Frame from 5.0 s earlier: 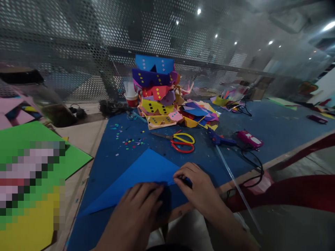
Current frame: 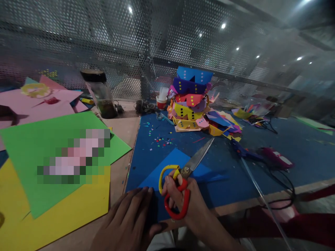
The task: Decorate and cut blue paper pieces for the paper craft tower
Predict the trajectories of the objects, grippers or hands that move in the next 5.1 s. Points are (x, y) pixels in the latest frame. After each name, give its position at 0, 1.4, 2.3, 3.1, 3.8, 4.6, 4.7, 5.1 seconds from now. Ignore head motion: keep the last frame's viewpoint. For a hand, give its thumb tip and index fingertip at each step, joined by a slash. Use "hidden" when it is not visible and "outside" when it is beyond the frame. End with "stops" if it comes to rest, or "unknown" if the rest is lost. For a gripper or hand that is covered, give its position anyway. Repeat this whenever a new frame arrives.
scissors with red and yellow handles: (182, 177) (208, 177) (205, 178) (218, 175) (221, 178) (226, 176) stops
left hand: (159, 226)/(151, 195) (168, 224)/(163, 192) (178, 231)/(167, 192) (178, 229)/(173, 192) (184, 232)/(176, 191) unknown
right hand: (164, 176)/(164, 193) (187, 172)/(185, 186) (186, 174)/(183, 190) (200, 170)/(199, 183) (202, 173)/(200, 190) (207, 170)/(207, 184) (207, 170)/(207, 185) (209, 171)/(205, 186)

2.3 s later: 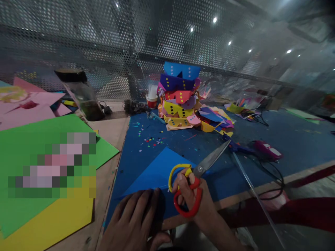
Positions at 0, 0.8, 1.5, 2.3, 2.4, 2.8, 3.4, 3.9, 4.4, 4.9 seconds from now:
blue folded paper triangle: (163, 170) (165, 170) (165, 170) (165, 169) (165, 170) (165, 170) (164, 170) (165, 169) (165, 169) (164, 162)
scissors with red and yellow handles: (194, 177) (207, 173) (209, 176) (215, 174) (215, 173) (216, 172) (222, 174) (217, 175) (219, 172) (213, 157)
left hand: (168, 233)/(157, 194) (169, 231)/(164, 193) (175, 233)/(167, 191) unknown
right hand: (175, 174)/(173, 191) (189, 169)/(190, 182) (191, 172)/(190, 189) (196, 168)/(198, 183) (196, 168)/(197, 183) (198, 169)/(196, 185) (201, 172)/(200, 184) (199, 173)/(198, 182) (202, 169)/(202, 182) (198, 153)/(198, 166)

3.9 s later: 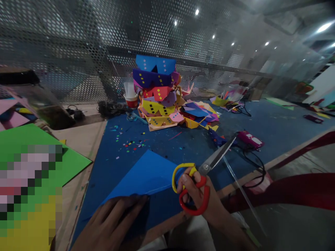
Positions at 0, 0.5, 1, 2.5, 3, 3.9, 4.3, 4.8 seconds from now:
blue folded paper triangle: (147, 175) (147, 175) (145, 167) (147, 157) (147, 157) (148, 157) (148, 156) (145, 156)
scissors with red and yellow handles: (199, 174) (202, 171) (195, 156) (197, 148) (198, 150) (214, 148) (197, 150) (156, 153)
left hand: (125, 225)/(144, 202) (120, 224)/(144, 201) (118, 208)/(146, 188) (116, 184)/(144, 174) (115, 184)/(144, 174) (116, 174)/(135, 168) (111, 164)/(127, 163) (114, 168)/(130, 164)
right hand: (180, 176)/(181, 185) (184, 170)/(185, 184) (179, 154)/(181, 167) (184, 147)/(184, 160) (183, 149)/(183, 162) (201, 142)/(195, 156) (179, 147)/(180, 160) (139, 155)/(144, 170)

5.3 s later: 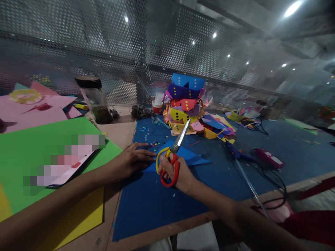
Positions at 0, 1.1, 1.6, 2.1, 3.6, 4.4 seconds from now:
scissors with red and yellow handles: (172, 154) (164, 155) (163, 152) (169, 149) (156, 155) (151, 157)
left hand: (146, 162)/(156, 161) (144, 158)/(159, 146) (144, 161)/(159, 150) (140, 162)/(157, 150) (145, 162)/(154, 159) (145, 163)/(153, 159)
right hand: (159, 155)/(160, 171) (151, 157)/(152, 173) (150, 154)/(151, 171) (155, 150)/(159, 167) (140, 162)/(143, 174) (135, 164)/(139, 174)

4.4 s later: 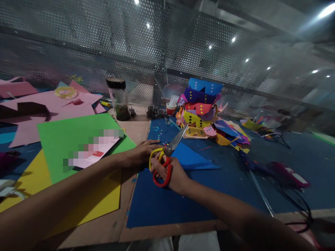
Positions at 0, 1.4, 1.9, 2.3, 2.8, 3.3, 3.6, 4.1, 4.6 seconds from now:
scissors with red and yellow handles: (166, 155) (173, 154) (199, 150) (216, 152) (209, 151) stops
left hand: (157, 161)/(165, 158) (158, 160)/(165, 160) (157, 158)/(167, 159) (160, 159)/(167, 159) (161, 172)/(166, 169) (159, 167)/(161, 169) (159, 167)/(161, 168) (161, 167)/(165, 169) (162, 170)/(167, 168)
right hand: (150, 160)/(153, 170) (158, 157)/(159, 169) (185, 152)/(191, 159) (218, 158)/(221, 156) (217, 159)/(216, 153) (192, 174)/(190, 167) (188, 171)/(186, 168) (187, 169)/(186, 167) (256, 164)/(257, 164)

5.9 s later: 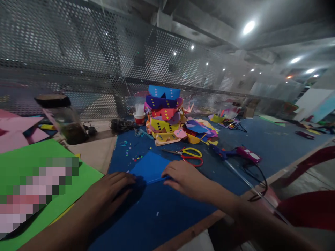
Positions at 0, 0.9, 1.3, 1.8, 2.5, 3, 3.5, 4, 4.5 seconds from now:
left hand: (131, 190)/(137, 185) (132, 186)/(137, 184) (129, 188)/(138, 188) (134, 186)/(137, 192) (135, 184)/(134, 189) (123, 188)/(127, 193) (123, 187)/(126, 190) (140, 184)/(139, 189) (139, 182)/(138, 188)
right hand: (165, 185)/(163, 178) (155, 180)/(155, 179) (156, 183)/(157, 183) (156, 184)/(157, 184) (157, 181)/(158, 182) (156, 181)/(158, 181) (157, 181)/(158, 180) (156, 181)/(157, 182) (166, 182)/(167, 181)

